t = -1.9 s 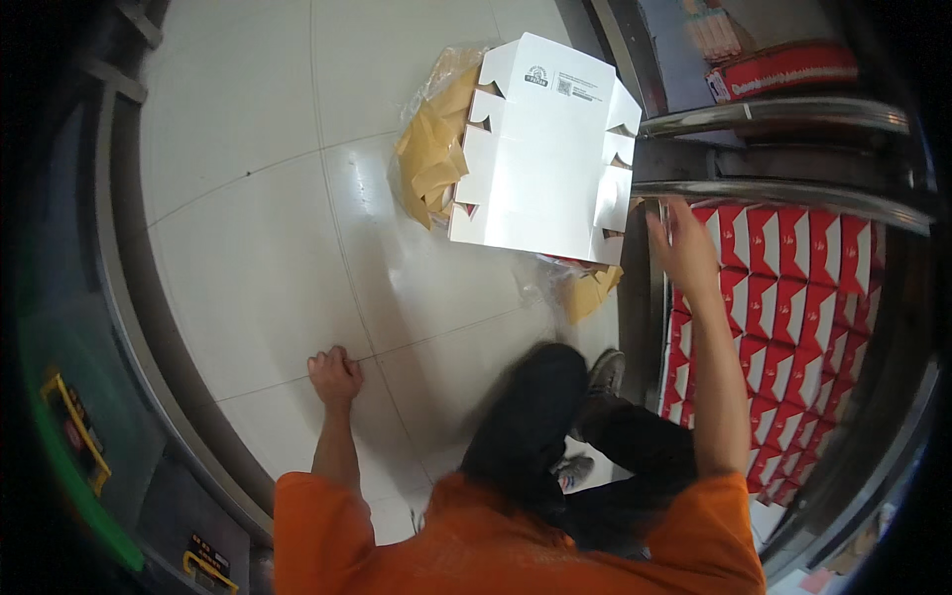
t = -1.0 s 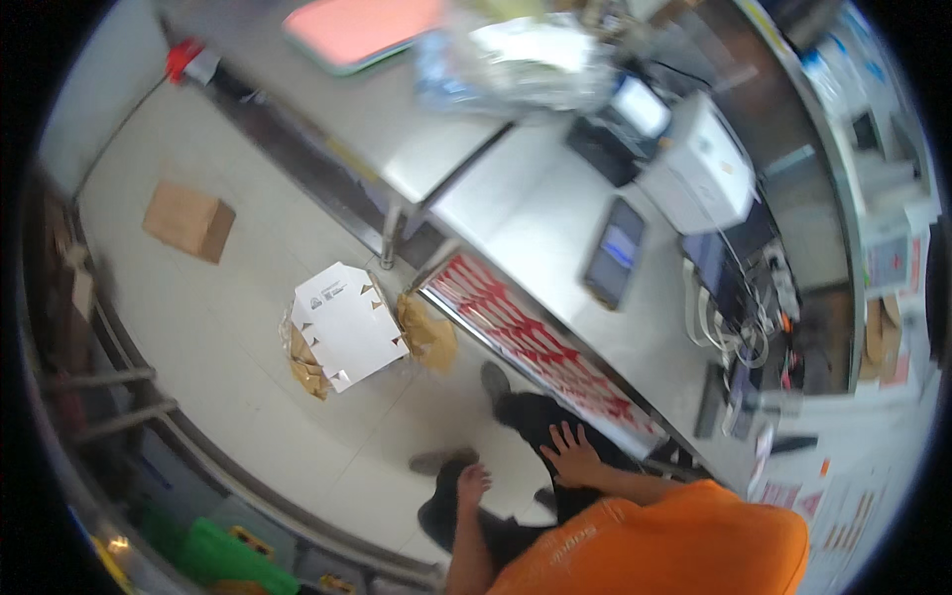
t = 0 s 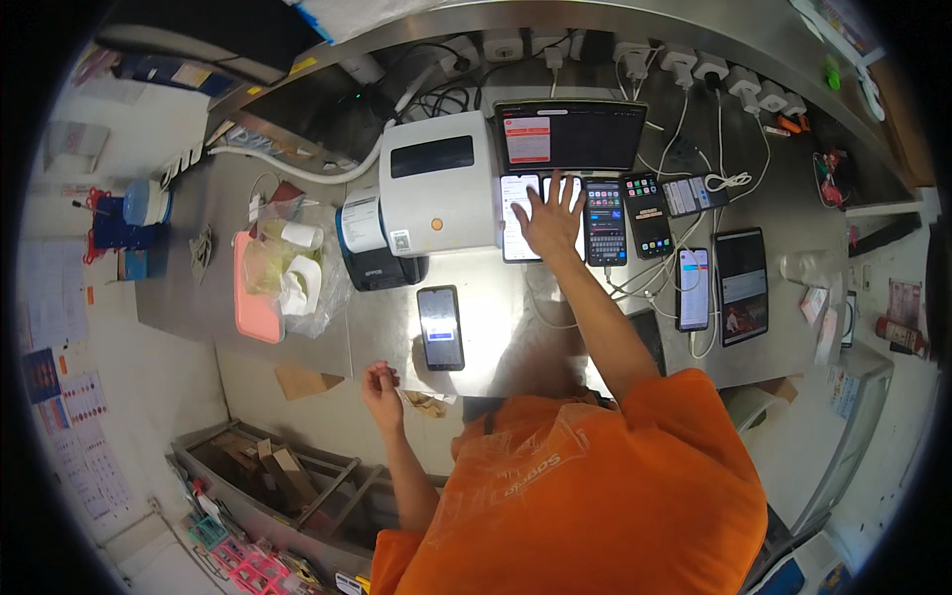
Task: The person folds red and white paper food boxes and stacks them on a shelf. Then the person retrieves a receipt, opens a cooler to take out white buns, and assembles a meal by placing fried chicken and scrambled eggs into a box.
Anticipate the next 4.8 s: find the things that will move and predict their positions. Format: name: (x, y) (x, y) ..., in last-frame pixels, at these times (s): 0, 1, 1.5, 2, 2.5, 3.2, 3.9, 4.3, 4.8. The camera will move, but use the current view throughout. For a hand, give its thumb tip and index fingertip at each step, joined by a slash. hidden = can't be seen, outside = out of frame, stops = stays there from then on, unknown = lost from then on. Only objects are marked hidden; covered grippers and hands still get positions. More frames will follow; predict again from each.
printed paper receipt: (361, 223) (376, 217) (337, 284) (387, 296) (352, 279) (277, 413) (335, 579) outside outside
left hand: (381, 365)/(386, 366) (370, 203)/(355, 198) (331, 292)/(334, 265) (366, 272)/(380, 264) (356, 291)/(351, 276) (280, 412)/(276, 410) (338, 580)/(327, 580) outside outside
right hand: (517, 208)/(534, 187) (498, 267)/(507, 251) (383, 304)/(384, 295) (398, 283)/(405, 284) (364, 321)/(374, 333) (263, 248)/(264, 240) (327, 583)/(312, 586) outside outside

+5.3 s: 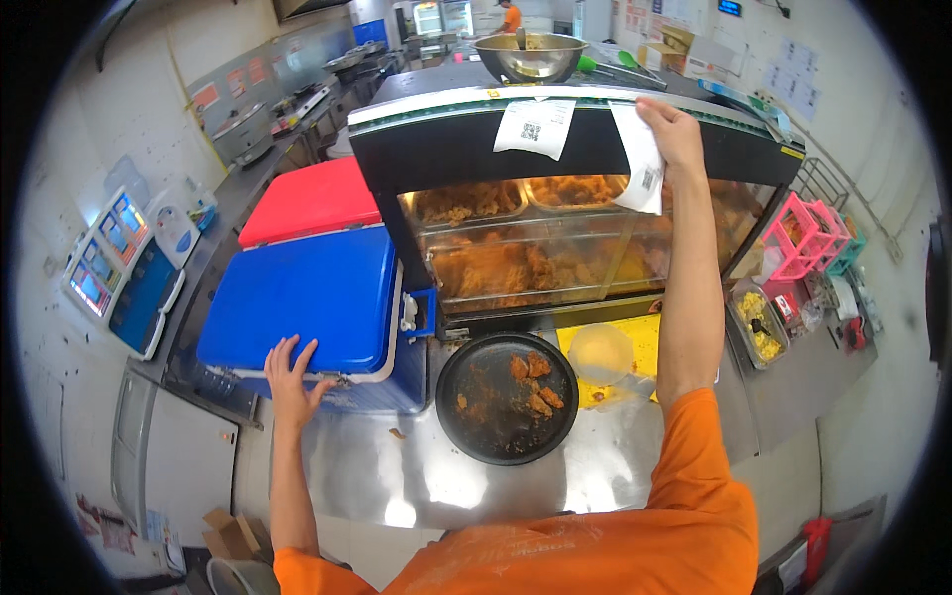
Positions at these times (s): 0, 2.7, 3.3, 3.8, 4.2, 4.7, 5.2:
printed paper receipt: (640, 156) hidden (615, 141) stops
white wrapped bun: hidden (389, 371) (583, 462) stops
white wrapped bun: hidden (395, 337) (630, 447) (645, 447) stops
right hand: (635, 104)/(634, 101) (400, 405)/(390, 350) (622, 448)/(634, 441) (652, 365)/(656, 376) (658, 406)/(669, 414) (617, 519)/(615, 507) outside

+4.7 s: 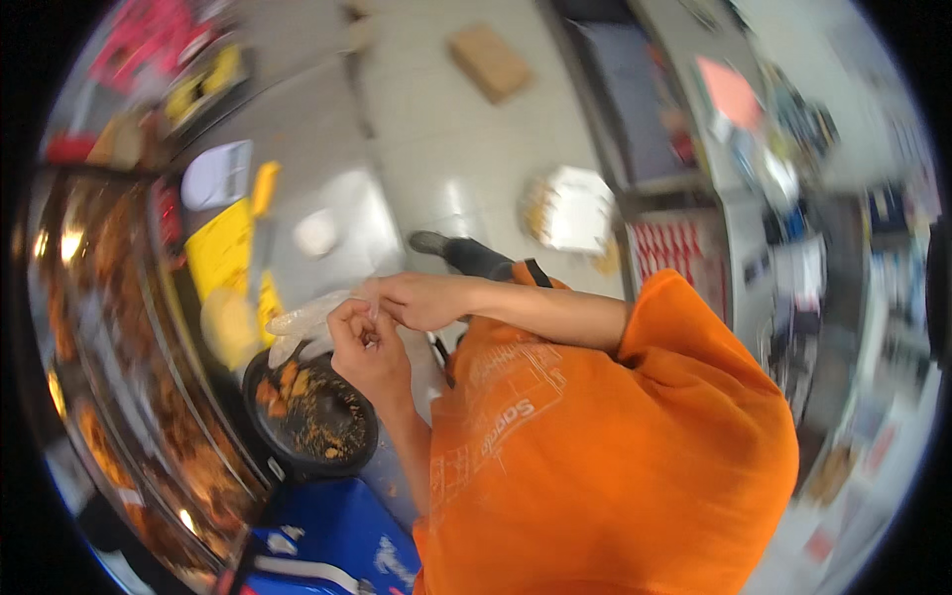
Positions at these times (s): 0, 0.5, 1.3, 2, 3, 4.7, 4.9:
red and white food box: hidden hidden hidden (622, 324) (465, 340) (267, 293) (267, 293)
red and white food box: hidden hidden hidden hidden (316, 216) (323, 159) (291, 152)
left hand: (382, 318)/(377, 320) (603, 359)/(610, 350) (666, 261)/(675, 247) (634, 353)/(638, 316) (481, 374)/(435, 341) (342, 176)/(331, 171) (351, 242)/(336, 260)
right hand: (386, 316)/(371, 314) (621, 298)/(589, 282) (663, 430)/(659, 431) (658, 454)/(652, 459) (425, 302)/(385, 267) (324, 143)/(300, 144) (288, 151)/(273, 150)

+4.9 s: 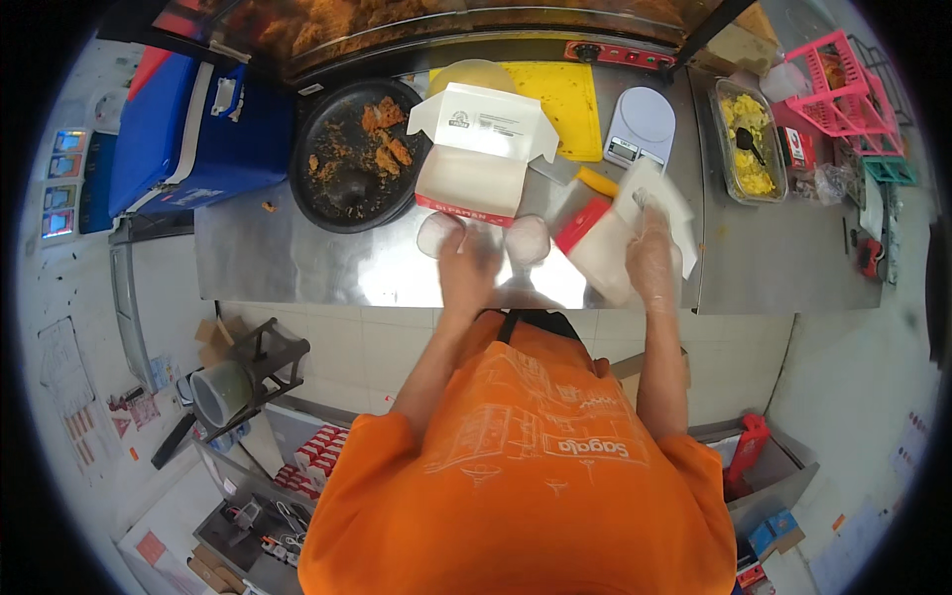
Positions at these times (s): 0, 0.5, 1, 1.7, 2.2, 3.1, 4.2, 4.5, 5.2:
printed paper receipt: hidden hidden hidden hidden hidden (375, 170) (434, 236) (437, 230) (436, 218)
white wrapped bun: (437, 234) (466, 186) (488, 206) (517, 232) stops
white wrapped bun: (527, 239) (541, 242) hidden hidden (607, 239) stops
red and white food box: (473, 173) (473, 173) (525, 230) (526, 212) stops
red and white food box: (617, 238) (618, 208) (642, 218) (623, 218) stops
fried chicken piece: hidden hidden hidden hidden hidden hidden (622, 9) outside outside
left hand: (504, 264)/(492, 241) (475, 205)/(458, 168) (508, 255)/(503, 222) (385, 56)/(375, 41) (298, 153)/(297, 149) (373, 191)/(376, 179) (431, 240)/(436, 234) (439, 235)/(440, 231) (448, 230)/(445, 229)
right hand: (621, 232)/(631, 211) (528, 249)/(542, 225) (589, 248)/(599, 246) outside (669, 0)/outside outside outside outside outside

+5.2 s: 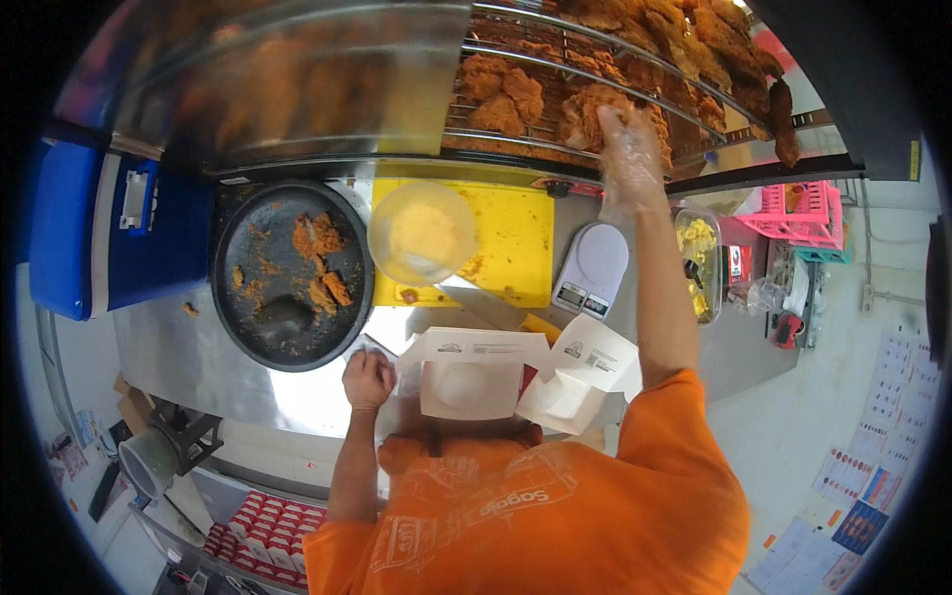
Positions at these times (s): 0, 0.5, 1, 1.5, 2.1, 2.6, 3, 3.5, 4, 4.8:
fried chicken piece: hidden hidden hidden hidden hidden (596, 123) (573, 193) (496, 383) stops
right hand: (599, 112)/(601, 96) (572, 105)/(598, 100) (590, 72)/(606, 63) (549, 20)/(557, 17) (554, 31)/(548, 22) (616, 135)/(610, 111) (595, 199)/(586, 159) (487, 412)/(491, 377) (504, 410)/(506, 392) (544, 78)/(562, 72)

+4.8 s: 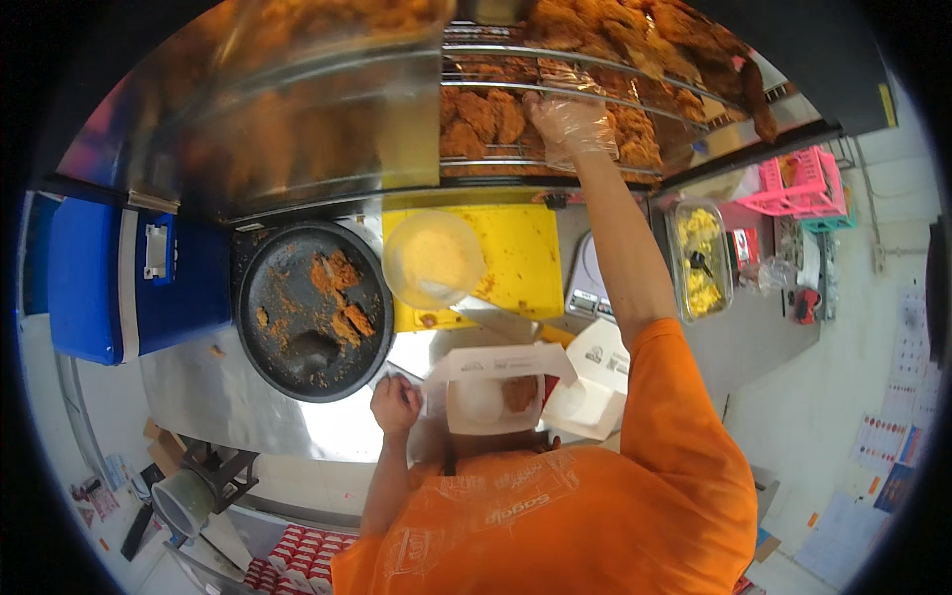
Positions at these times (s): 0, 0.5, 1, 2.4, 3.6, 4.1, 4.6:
large fried chicken piece: hidden hidden hidden (536, 198) (573, 239) (587, 97) hidden
right hand: (529, 98)/(545, 89) (538, 57)/(510, 53) (506, 101)/(518, 84) (538, 203)/(534, 174) (571, 246)/(581, 209) (573, 95)/(604, 95) (610, 79)/(623, 78)

